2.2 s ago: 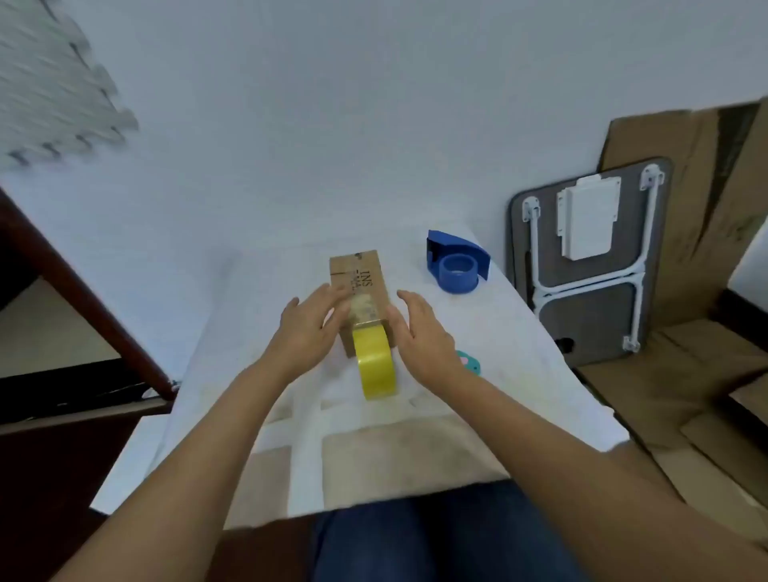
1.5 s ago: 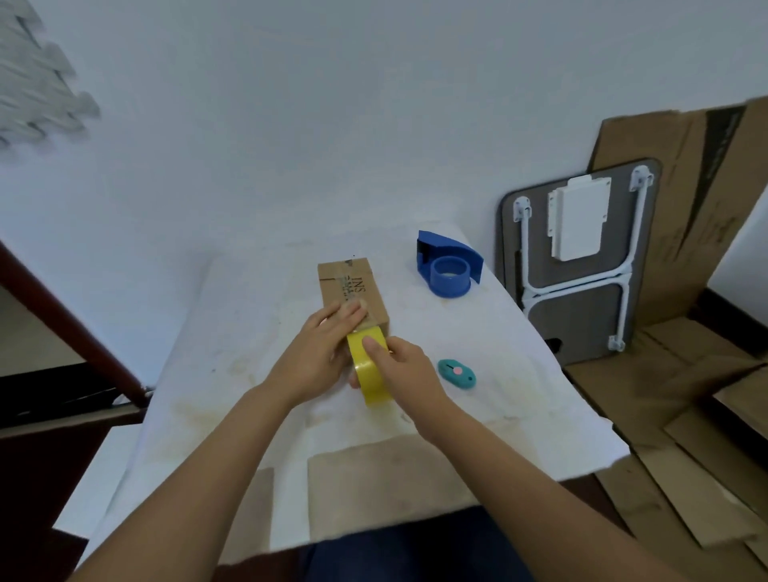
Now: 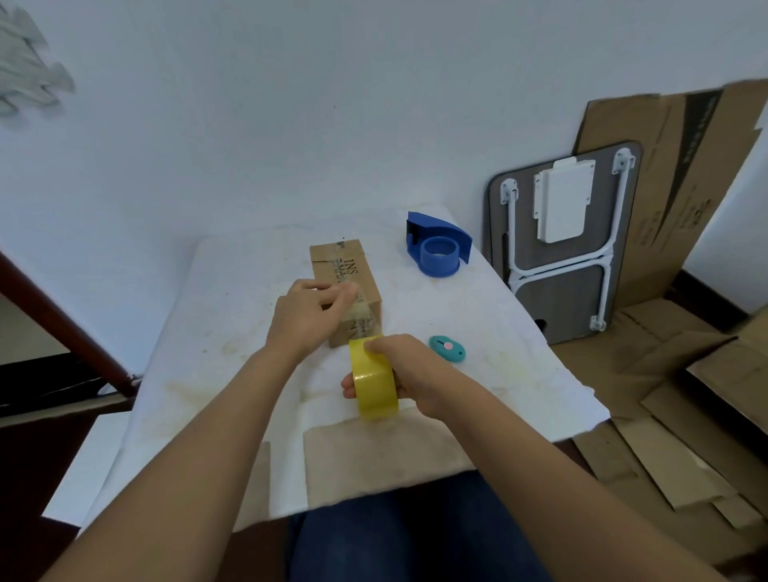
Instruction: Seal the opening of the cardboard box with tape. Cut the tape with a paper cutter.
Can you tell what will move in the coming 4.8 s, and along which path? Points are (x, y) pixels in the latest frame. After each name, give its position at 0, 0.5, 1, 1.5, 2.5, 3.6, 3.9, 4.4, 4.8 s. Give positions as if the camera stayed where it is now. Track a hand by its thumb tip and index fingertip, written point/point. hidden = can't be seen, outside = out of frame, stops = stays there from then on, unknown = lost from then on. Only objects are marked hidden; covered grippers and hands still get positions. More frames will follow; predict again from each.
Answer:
yellow tape roll: (373, 378) (369, 379) (367, 371) (366, 364) (366, 364) (365, 376) (358, 383) (356, 406) (362, 405)
teal paper cutter: (446, 348) (446, 348) (446, 348) (440, 332) (426, 296) (363, 286) (363, 286) (364, 284) (376, 299)
left hand: (354, 284)/(350, 286) (355, 307)/(352, 289) (358, 314)/(351, 294) (357, 313)/(351, 296) (350, 293)/(359, 275) (373, 330)/(373, 351) (372, 334)/(372, 353) (367, 355)/(370, 369) (368, 354)/(375, 357)
right hand: (371, 342)/(361, 349) (364, 343)/(353, 354) (368, 327)/(352, 349) (404, 321)/(398, 339) (425, 294)/(421, 291) (357, 288)/(363, 280) (358, 287)/(365, 280) (359, 284)/(364, 277) (372, 297)/(375, 300)

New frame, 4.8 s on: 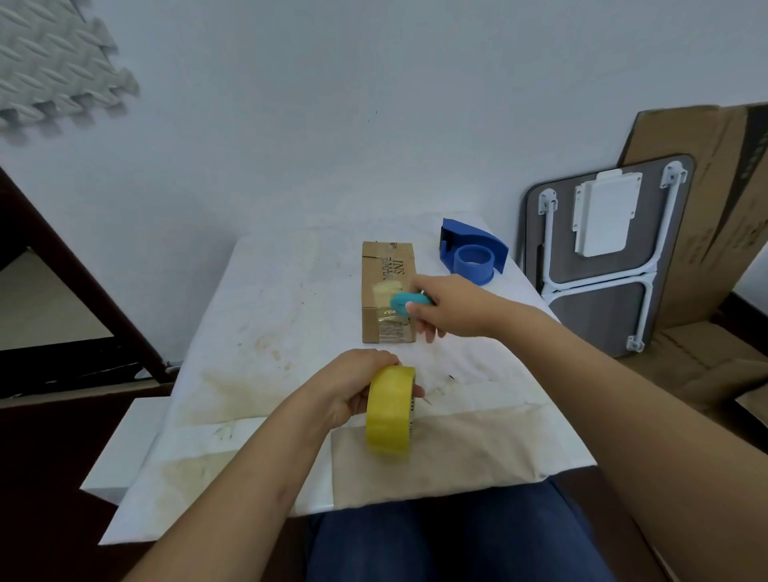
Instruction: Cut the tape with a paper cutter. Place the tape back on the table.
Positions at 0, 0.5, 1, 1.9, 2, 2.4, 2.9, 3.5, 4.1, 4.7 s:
small cardboard box: (386, 289) (386, 289) (377, 294) (373, 293) (372, 295) (357, 302) stops
yellow tape roll: (390, 409) (391, 411) (392, 409) (378, 414) (373, 413) (355, 416) (360, 423) (427, 381) (511, 335) (548, 338)
teal paper cutter: (410, 304) (405, 325) (394, 332) (394, 333) (392, 334) (399, 322) (431, 297) (453, 325) (471, 348) (471, 348)
left hand: (400, 359)/(405, 362) (401, 357)/(404, 363) (403, 357)/(403, 360) (395, 363)/(400, 378) (393, 363)/(398, 380) (387, 371)/(383, 382) (397, 370)/(393, 376) (437, 335)/(442, 337) (481, 332)/(455, 305) (431, 352)/(447, 350)
right hand: (406, 302)/(409, 305) (398, 325)/(399, 321) (393, 331)/(392, 323) (391, 332)/(382, 324) (392, 332)/(380, 327) (403, 327)/(409, 327) (430, 296)/(432, 308) (468, 309)/(457, 327) (511, 326)/(522, 286) (522, 350)/(520, 329)

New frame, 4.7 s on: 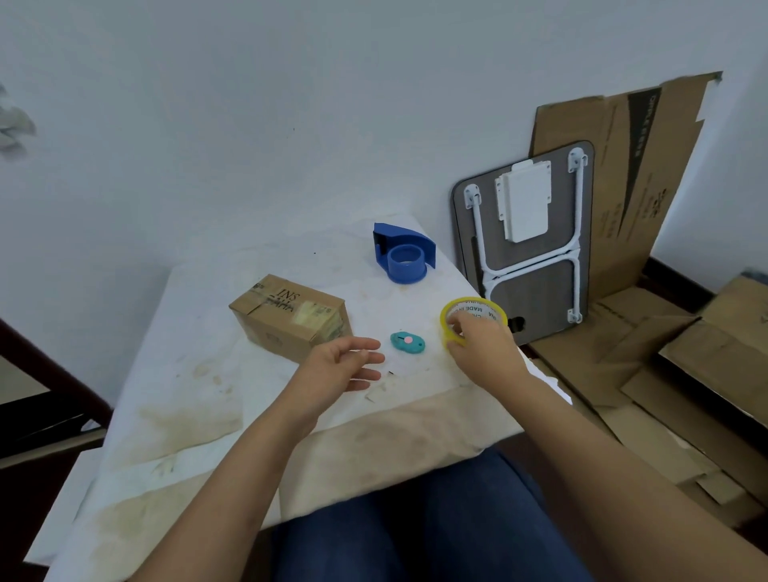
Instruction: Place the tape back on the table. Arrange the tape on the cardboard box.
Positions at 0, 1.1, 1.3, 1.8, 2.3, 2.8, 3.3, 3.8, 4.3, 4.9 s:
small cardboard box: (290, 318) (301, 318) (300, 318) (300, 315) (305, 314) (304, 313) (303, 317) (303, 316) (304, 315) (296, 319)
yellow tape roll: (473, 322) (474, 328) (474, 328) (474, 328) (474, 328) (474, 328) (474, 328) (474, 328) (474, 328) (422, 323)
left hand: (363, 352)/(379, 347) (291, 359)/(317, 313) (293, 359)/(318, 313) (316, 327)/(321, 310) (323, 343)/(320, 322) (335, 343)/(320, 319) (311, 354)/(322, 311) (305, 360)/(321, 311) (304, 361)/(321, 314) (357, 315)/(346, 272)
right hand: (452, 336)/(450, 317) (325, 364)/(330, 358) (321, 351)/(320, 353) (353, 356)/(352, 348) (364, 344)/(357, 328) (362, 338)/(354, 323) (342, 339)/(336, 319) (324, 346)/(332, 314) (402, 311)/(405, 274) (422, 325)/(436, 280)

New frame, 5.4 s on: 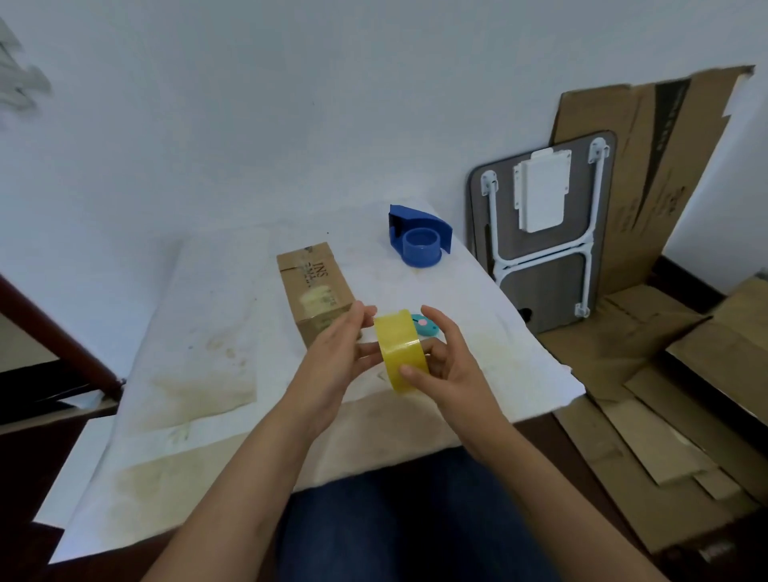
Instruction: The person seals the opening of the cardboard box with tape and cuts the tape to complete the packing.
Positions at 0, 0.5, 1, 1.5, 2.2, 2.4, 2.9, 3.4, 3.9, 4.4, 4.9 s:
yellow tape roll: (401, 350) (406, 366) (404, 370) (401, 370) (402, 371) (401, 369) (405, 368) (404, 363) stops
left hand: (358, 304)/(379, 312) (389, 327)/(396, 327) (386, 329)/(391, 334) (390, 335)/(395, 336) (392, 345)/(397, 343) (388, 333)/(392, 324) (385, 324)/(393, 321) (389, 331)/(392, 310) (388, 331)/(391, 326) (385, 331)/(401, 326) (387, 327)/(393, 306)
right hand: (402, 366)/(421, 307) (409, 364)/(419, 322) (410, 336)/(410, 334) (398, 359)/(406, 322) (396, 351)/(404, 337) (399, 351)/(404, 339) (404, 334)/(405, 312) (406, 323)/(404, 305) (408, 321)/(404, 320) (410, 317)/(416, 313) (411, 325)/(401, 318)

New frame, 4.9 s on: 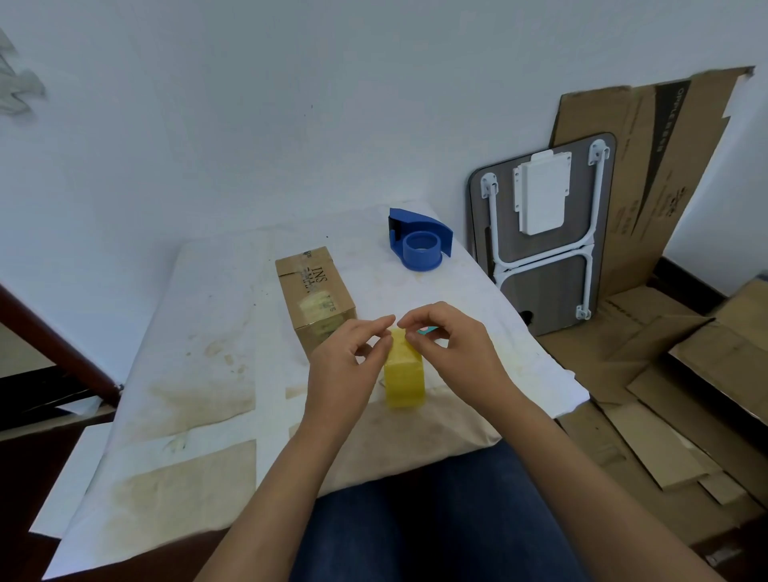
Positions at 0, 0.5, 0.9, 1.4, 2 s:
yellow tape roll: (403, 370) (404, 370) (401, 371) (400, 369) (430, 365)
left hand: (387, 334)/(394, 312) (391, 332)/(397, 312) (390, 329)/(396, 329) (390, 330)/(395, 325) (408, 345)/(418, 330)
right hand: (412, 331)/(402, 324) (410, 331)/(400, 325) (403, 330)/(401, 330) (404, 333)/(414, 317) (424, 327)/(436, 316)

